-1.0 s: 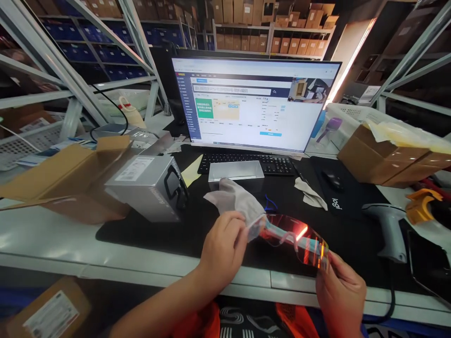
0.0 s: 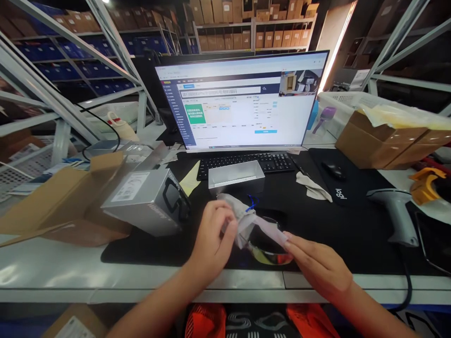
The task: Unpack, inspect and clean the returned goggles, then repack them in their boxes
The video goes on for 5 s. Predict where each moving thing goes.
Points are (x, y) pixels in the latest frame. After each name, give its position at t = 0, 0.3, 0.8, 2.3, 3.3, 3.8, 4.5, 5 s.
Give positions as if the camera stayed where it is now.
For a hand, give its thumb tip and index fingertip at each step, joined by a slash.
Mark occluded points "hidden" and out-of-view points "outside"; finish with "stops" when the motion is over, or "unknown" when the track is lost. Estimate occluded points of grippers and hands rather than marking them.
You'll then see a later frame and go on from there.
red mirrored goggles: (268, 247) (263, 242) (264, 233) (242, 248) (234, 253) (268, 224) (261, 204) (251, 215)
grey drawstring pouch: (241, 218) (252, 226) (249, 222) (227, 213) (208, 222) (231, 211) (244, 204) (219, 233)
left hand: (235, 222)/(237, 228) (237, 217)/(243, 216) (250, 204)/(265, 201) (220, 230)/(219, 241) (211, 245)/(205, 262) (245, 234)/(238, 256) (252, 226)/(250, 242) (197, 215)/(197, 235)
right hand: (300, 257)/(286, 247) (296, 253)/(279, 242) (286, 236)/(276, 232) (257, 259)/(253, 264) (263, 261)/(250, 256) (286, 226)/(276, 226) (269, 201)/(265, 209) (236, 232)/(239, 214)

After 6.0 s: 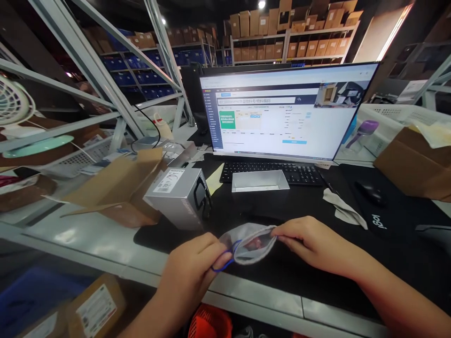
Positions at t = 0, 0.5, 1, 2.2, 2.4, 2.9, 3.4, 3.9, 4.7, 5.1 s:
grey drawstring pouch: (248, 243) (243, 242) (254, 244) (311, 208) (322, 200) (271, 243) (277, 244) (266, 240) hidden hidden
black zippered goggles case: (278, 238) (278, 238) (278, 238) (282, 240) (290, 252) (269, 239) (277, 249) (265, 243) (265, 244) (269, 229)
left hand: (226, 252)/(225, 259) (171, 250)/(169, 272) (225, 255)/(232, 235) (270, 256)/(276, 258) (280, 272)/(287, 272) (271, 267)/(278, 263) (273, 263)/(260, 242) (258, 267)/(248, 232) (237, 237)/(234, 253) (241, 213)/(240, 223)
right hand: (280, 237)/(266, 241) (315, 218)/(294, 214) (323, 207)/(323, 216) unknown

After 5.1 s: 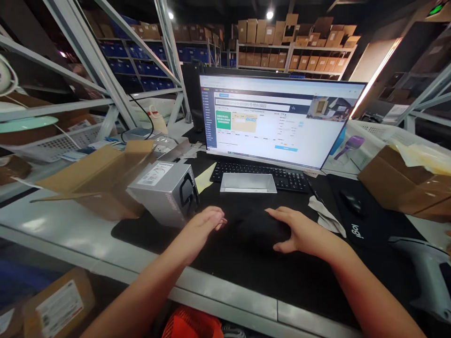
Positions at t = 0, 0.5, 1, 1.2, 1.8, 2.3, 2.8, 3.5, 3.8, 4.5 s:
black zippered goggles case: (252, 230) (256, 256) (248, 245) (254, 246) (256, 271) (267, 228) (267, 221) (346, 203) (391, 192) (256, 222)
silver inner box tray: (248, 186) (248, 186) (248, 186) (248, 186) (248, 186) (248, 186) (248, 186) (249, 189) (260, 213) (251, 225)
left hand: (226, 212)/(224, 223) (265, 231)/(263, 244) (254, 256)/(256, 222) (255, 258)/(259, 227) (254, 280)/(267, 230) (251, 253)/(252, 200) (242, 237)/(259, 202) (234, 201)/(236, 201) (241, 226)/(238, 231) (237, 244)/(240, 233)
right hand: (275, 248)/(263, 213) (267, 253)/(255, 235) (256, 234)/(246, 227) (266, 240)/(258, 227) (286, 253)/(272, 228) (297, 173)/(283, 171) (282, 185)/(273, 176) unknown

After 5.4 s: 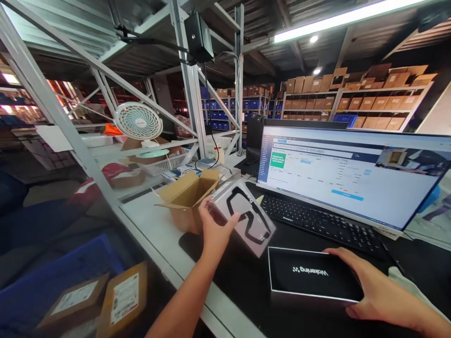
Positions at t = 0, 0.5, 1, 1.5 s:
black zippered goggles case: (311, 273) (352, 242) (317, 245) (319, 259)
silver inner box tray: (311, 282) (350, 253) (317, 250) (318, 262)
silver box sleeve with goggles picture: (242, 216) (257, 216) (249, 219) (255, 231)
left hand: (236, 213)/(212, 199) (241, 213)/(247, 215) (238, 216)/(227, 217) (242, 226)/(229, 219)
right hand: (356, 301)/(328, 251) (377, 279)/(378, 227) (336, 273)/(336, 228) (317, 281)/(320, 231)

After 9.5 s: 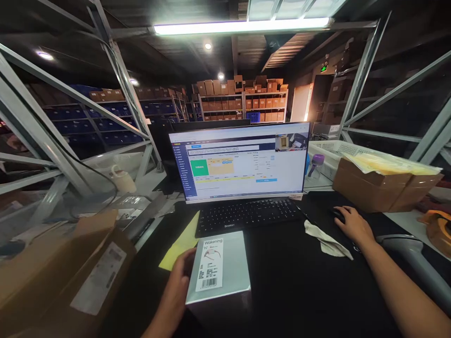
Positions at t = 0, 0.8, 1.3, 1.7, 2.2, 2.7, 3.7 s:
left hand: (195, 263)/(195, 250) (168, 245)/(161, 242) (177, 237)/(174, 236) (181, 240)/(178, 237) (181, 236)/(180, 238) (176, 235)/(176, 237) (168, 239)/(171, 234)

